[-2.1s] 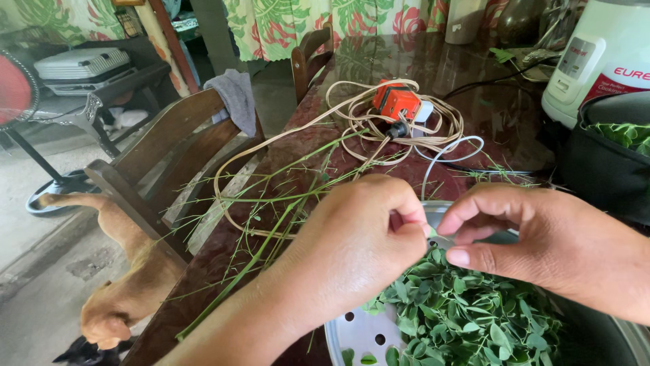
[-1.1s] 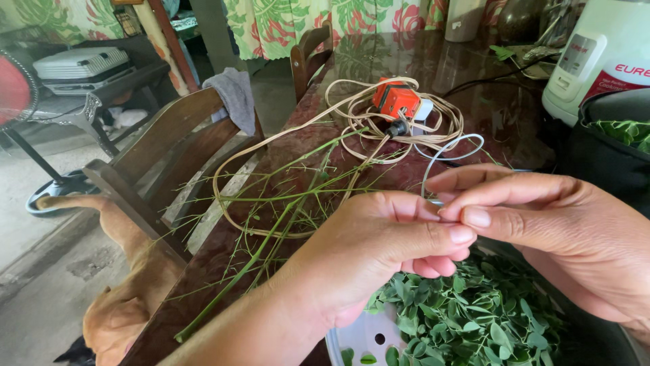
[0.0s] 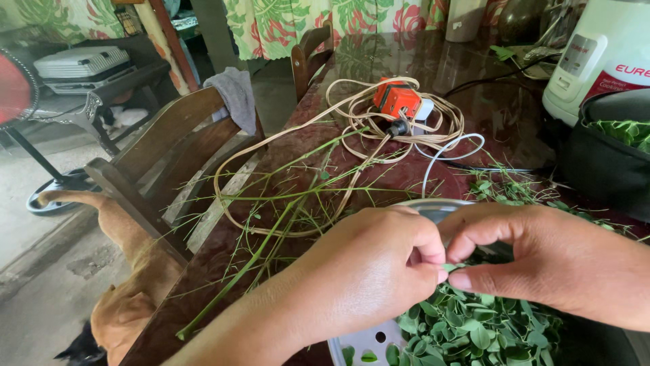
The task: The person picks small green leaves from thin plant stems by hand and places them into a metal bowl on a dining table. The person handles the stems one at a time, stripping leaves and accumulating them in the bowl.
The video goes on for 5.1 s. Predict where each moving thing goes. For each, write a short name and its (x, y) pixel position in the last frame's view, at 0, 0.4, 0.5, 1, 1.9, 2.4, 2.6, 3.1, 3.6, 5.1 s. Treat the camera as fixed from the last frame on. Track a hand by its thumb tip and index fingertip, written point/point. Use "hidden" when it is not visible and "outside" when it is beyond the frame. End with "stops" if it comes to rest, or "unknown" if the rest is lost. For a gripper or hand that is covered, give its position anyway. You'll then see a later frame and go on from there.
small green leafy sprig: (450, 268) (443, 261) (440, 260) (449, 256) (457, 227) (441, 216) (446, 225) (445, 238) hidden hidden
left hand: (440, 277)/(429, 274) (428, 265)/(424, 264) (422, 261)/(418, 261) (437, 269)/(428, 257) (443, 232)/(439, 236) (420, 215)/(418, 215) (434, 224)/(429, 227) (440, 223)/(430, 229) (362, 173)/(354, 162) (435, 270)/(468, 245)
right hand: (453, 289)/(443, 276) (457, 279)/(440, 272) (460, 278)/(443, 269) (454, 277)/(425, 236) (465, 241)/(458, 228) (468, 234)/(459, 220) (462, 238)/(456, 236) (465, 253)/(460, 244) (494, 200)/(487, 192) (495, 189)/(477, 181)

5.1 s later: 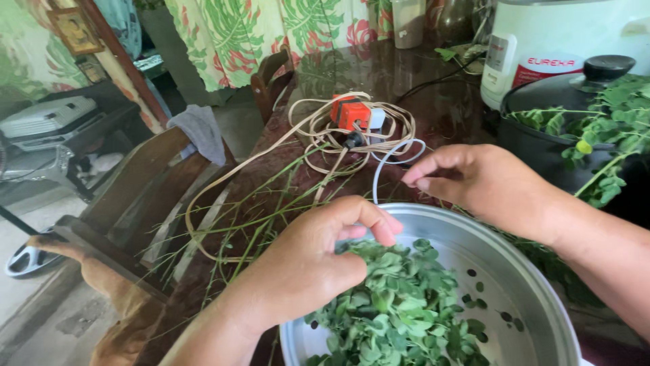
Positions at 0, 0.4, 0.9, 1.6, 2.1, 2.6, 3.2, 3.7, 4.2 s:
small green leafy sprig: hidden hidden hidden (404, 235) (392, 254) (397, 250) (398, 251) (378, 248) (391, 262)
left hand: (362, 266)/(386, 241) (361, 234)/(366, 223) (359, 231)/(362, 220) (380, 252)/(377, 246) (378, 263)/(374, 260) (384, 260)/(378, 257) (376, 260)/(372, 257) (366, 254)/(363, 250) (378, 265)/(372, 262)
right hand: (420, 187)/(408, 182) (413, 229)/(396, 221) (439, 300)/(440, 284) (424, 228)/(419, 232) (399, 268)/(391, 251) (404, 264)/(396, 251) (423, 257)/(420, 245) (436, 241)/(433, 227) (410, 272)/(409, 266)

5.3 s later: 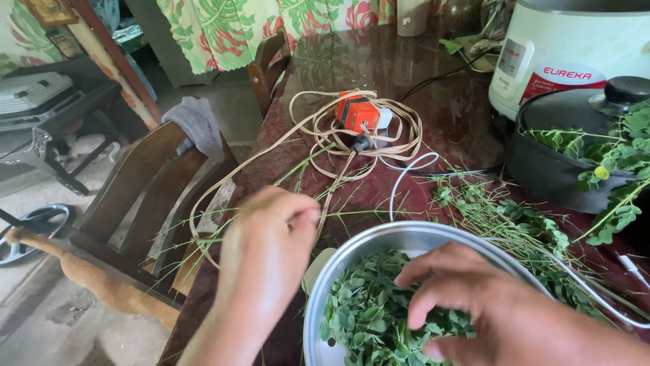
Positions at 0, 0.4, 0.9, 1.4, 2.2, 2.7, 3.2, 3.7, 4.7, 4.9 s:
small green leafy sprig: hidden (414, 305) (425, 276) (425, 276) (428, 278) (431, 271) (411, 263) (424, 268) (429, 276) hidden
left hand: (318, 220)/(313, 212) (372, 250)/(370, 243) (423, 306)/(403, 272) (413, 300)/(403, 294) (412, 283)/(405, 278) (409, 281)/(405, 278) (397, 272)/(392, 266) (414, 280)/(397, 276) (415, 286)/(407, 283) (349, 238)/(343, 228)
right hand: (431, 349)/(422, 325) (434, 315)/(429, 302) (444, 274)/(437, 269) (452, 276)/(434, 263) (432, 302)/(424, 286) (434, 290)/(428, 275) (438, 286)/(432, 268) (439, 279)/(435, 272) (440, 278)/(437, 295) (422, 324)/(396, 299)

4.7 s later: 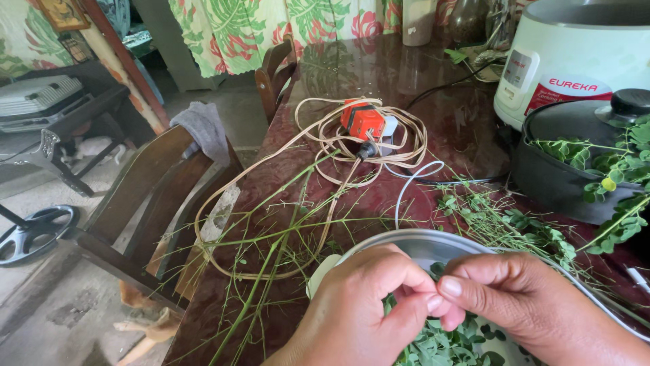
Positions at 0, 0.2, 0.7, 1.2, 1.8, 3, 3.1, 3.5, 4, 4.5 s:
small green leafy sprig: hidden hidden (397, 279) (418, 274) (421, 303) (406, 296) (399, 294) (421, 310) (454, 258) hidden
left hand: (423, 296)/(416, 293) (358, 246)/(352, 237) (379, 258)/(379, 253) (409, 294)/(397, 286) (409, 308)/(398, 299) (386, 301)/(381, 295) (384, 299)/(377, 293) (403, 316)/(395, 308) (416, 340)/(408, 275) (414, 342)/(435, 307)
right hand: (448, 289)/(444, 307) (430, 335)/(403, 309) (439, 311)/(414, 293) (451, 281)/(442, 269) (435, 316)/(432, 304) (458, 301)/(457, 287) (460, 296)/(462, 282) (436, 331)/(432, 312) (480, 246)/(470, 240) (510, 204)/(508, 200)

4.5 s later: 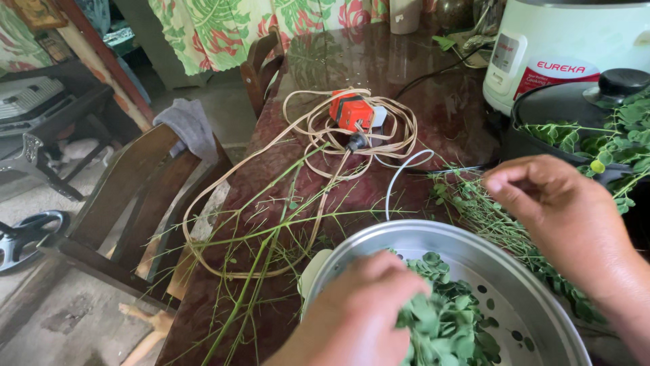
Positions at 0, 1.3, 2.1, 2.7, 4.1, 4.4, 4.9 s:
small green leafy sprig: hidden hidden (410, 270) (414, 270) (397, 264) (401, 263) (406, 271)
left hand: (400, 333)/(420, 297) (414, 309)/(402, 309) (408, 283)/(397, 276) (408, 281)/(397, 279) (390, 269)/(382, 268) (384, 266)/(379, 265) (401, 277)/(389, 271)
right hand: (494, 189)/(493, 184) (456, 240)/(440, 226) (430, 282)/(424, 264) (431, 291)/(425, 272) (424, 286)/(414, 262) (434, 277)/(429, 270) (426, 293)/(421, 280)

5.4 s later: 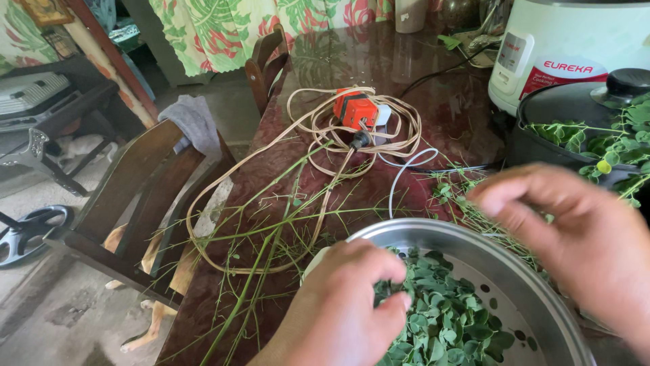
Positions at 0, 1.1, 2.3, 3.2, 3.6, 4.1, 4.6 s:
small green leafy sprig: hidden (429, 292) (403, 268) (421, 258) (417, 284) (415, 300) (398, 329)
left hand: (405, 305)/(393, 284) (426, 306)/(419, 292) (392, 261)/(389, 242) (410, 277)/(405, 263) (404, 293)/(393, 285) (392, 314)/(384, 310) (381, 333)/(373, 321)
right hand: (490, 212)/(481, 206) (436, 316)/(428, 302) (429, 310)/(418, 304) (440, 266)/(436, 265) (432, 292)/(417, 273) (441, 297)/(430, 286) (473, 279)/(467, 267)

